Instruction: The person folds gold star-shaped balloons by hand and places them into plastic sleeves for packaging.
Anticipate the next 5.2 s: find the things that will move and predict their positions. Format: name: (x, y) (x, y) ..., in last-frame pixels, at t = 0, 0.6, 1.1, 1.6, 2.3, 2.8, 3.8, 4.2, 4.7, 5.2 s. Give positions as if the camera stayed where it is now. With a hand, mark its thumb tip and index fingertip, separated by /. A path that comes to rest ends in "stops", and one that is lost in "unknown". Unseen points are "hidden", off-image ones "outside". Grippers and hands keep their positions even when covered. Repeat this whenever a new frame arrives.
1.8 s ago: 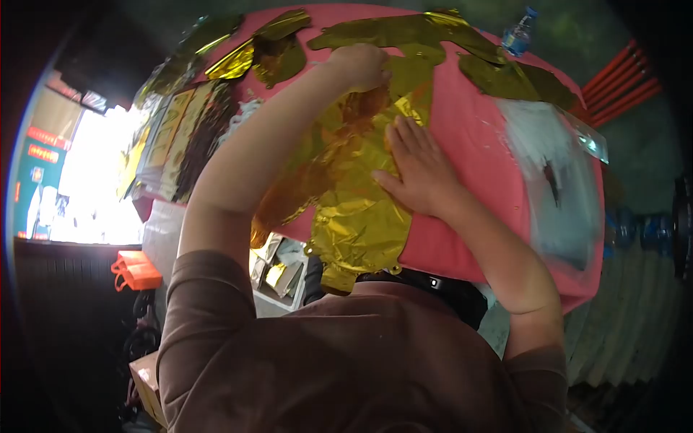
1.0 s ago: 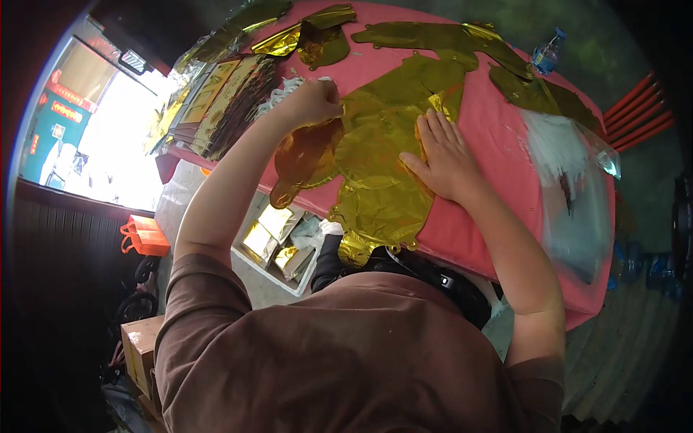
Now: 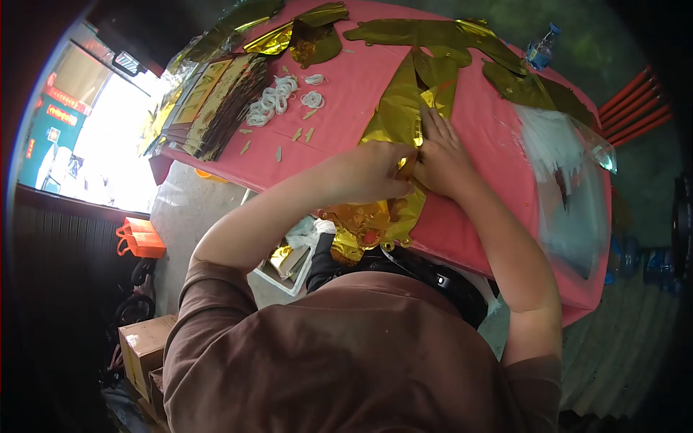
gold foil balloon: (392, 135) (396, 153) (394, 156) (387, 158) (380, 170) (383, 163) (385, 163) (380, 169) (378, 177) (385, 173)
left hand: (408, 187)/(411, 161) (382, 154)/(392, 112) (381, 157)/(391, 112) (338, 156)/(360, 131) (326, 209)/(349, 181) (343, 176)/(366, 164) (371, 113)/(378, 84) (333, 202)/(356, 176) (337, 199)/(360, 175) (347, 179)/(363, 173)
right hand: (407, 161)/(412, 118) (416, 160)/(412, 124) (403, 148)/(406, 112) (402, 150)/(405, 114) (394, 184)/(392, 142) (393, 189)/(391, 145) (393, 189)/(392, 146) (393, 189)/(393, 147) (393, 189)/(392, 146) (415, 178)/(403, 140)

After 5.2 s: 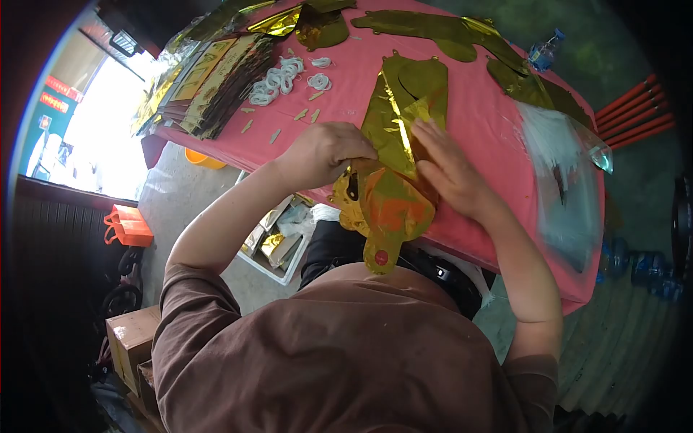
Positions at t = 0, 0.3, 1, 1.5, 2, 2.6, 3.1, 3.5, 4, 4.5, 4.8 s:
gold foil balloon: (394, 157) (395, 156) (409, 133) (411, 106) (410, 104) (418, 103) (406, 96) stops
left hand: (354, 162)/(372, 155) (360, 159)/(370, 151) (379, 124)/(383, 126) (387, 116)/(382, 118) (388, 115)/(374, 117) (393, 122)/(388, 121) (390, 98)/(390, 102) (377, 97)/(373, 86) (370, 125)/(363, 88) (391, 136)/(400, 113) (396, 159)/(411, 124)
right hand: (423, 163)/(413, 126) (436, 194)/(410, 166) (431, 147)/(425, 148) (439, 87)/(435, 102) (432, 124)/(432, 127) (445, 131)/(440, 118) (436, 112)/(439, 104) (436, 117)/(437, 110) (433, 124)/(433, 113) (435, 129)/(434, 115) (440, 127)/(443, 108)

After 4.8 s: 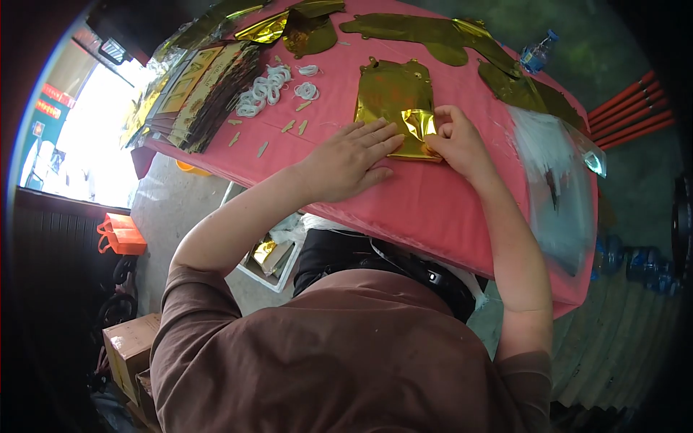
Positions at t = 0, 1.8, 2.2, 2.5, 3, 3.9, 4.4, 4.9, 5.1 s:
right hand: (430, 136)/(433, 116) (421, 138)/(421, 109) (422, 138)/(422, 108) (413, 132)/(412, 102) (404, 138)/(406, 105) unknown

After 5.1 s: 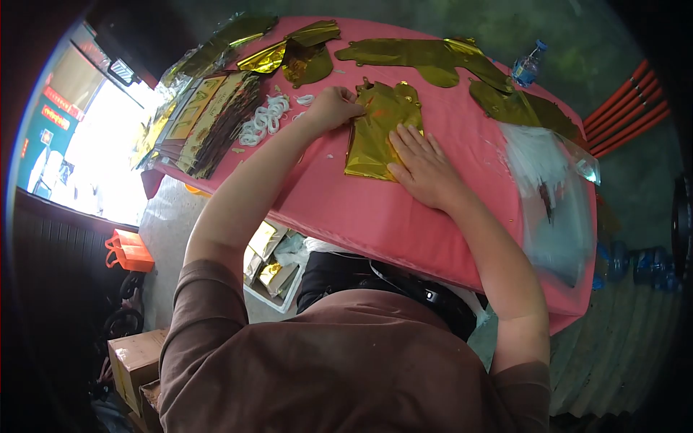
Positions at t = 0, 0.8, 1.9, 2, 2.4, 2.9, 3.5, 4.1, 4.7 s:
gold foil balloon: (383, 131) (391, 162) (394, 173) (394, 173) (394, 174) (386, 203) (392, 203) (384, 203) (380, 202)
left hand: (363, 106)/(352, 111) (369, 134)/(361, 144) (362, 157)/(348, 154) (362, 156)/(346, 153) (360, 159)/(350, 156) (348, 167)/(366, 154) (357, 226)/(379, 195) (358, 225)/(376, 196) (329, 174)/(343, 165)

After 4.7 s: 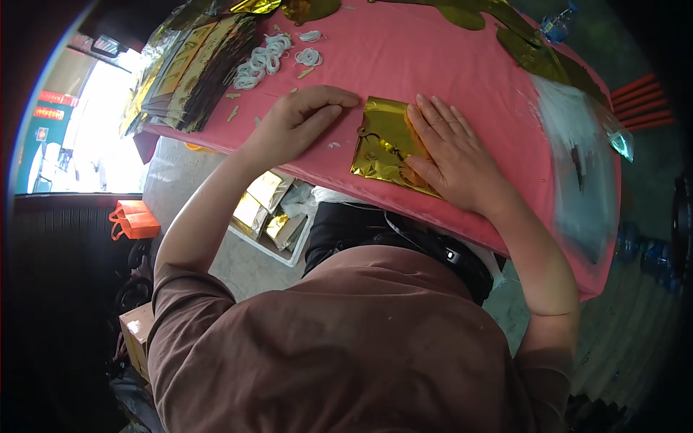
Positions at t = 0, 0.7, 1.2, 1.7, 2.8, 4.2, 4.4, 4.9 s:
left hand: (340, 113)/(357, 103) (362, 128)/(375, 116) (366, 129)/(377, 120) (370, 125)/(378, 117) (355, 130)/(365, 124) (346, 141)/(359, 129) (337, 154)/(340, 150) (350, 159)/(351, 167)

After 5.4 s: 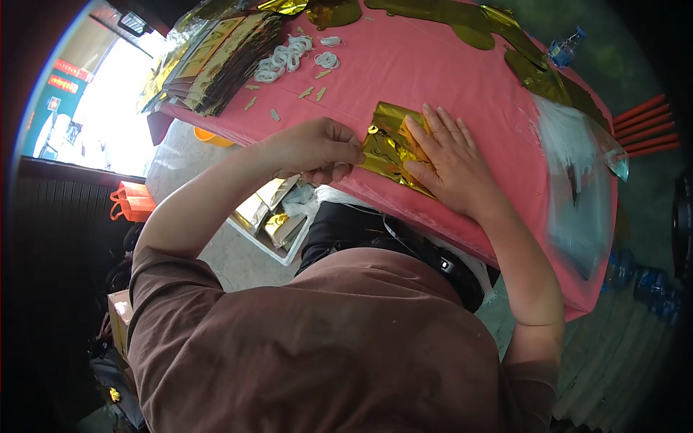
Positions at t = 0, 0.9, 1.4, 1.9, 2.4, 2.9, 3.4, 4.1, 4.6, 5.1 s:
gold foil balloon: (400, 147) (399, 146) (398, 148) (398, 148) (398, 148) (399, 147) (411, 153) (424, 156) stops
left hand: (359, 157)/(355, 167) (361, 127)/(381, 117) (369, 127)/(385, 119) (379, 123)/(384, 115) (378, 126)/(388, 117) (364, 132)/(380, 123) (413, 143)/(434, 102) unknown

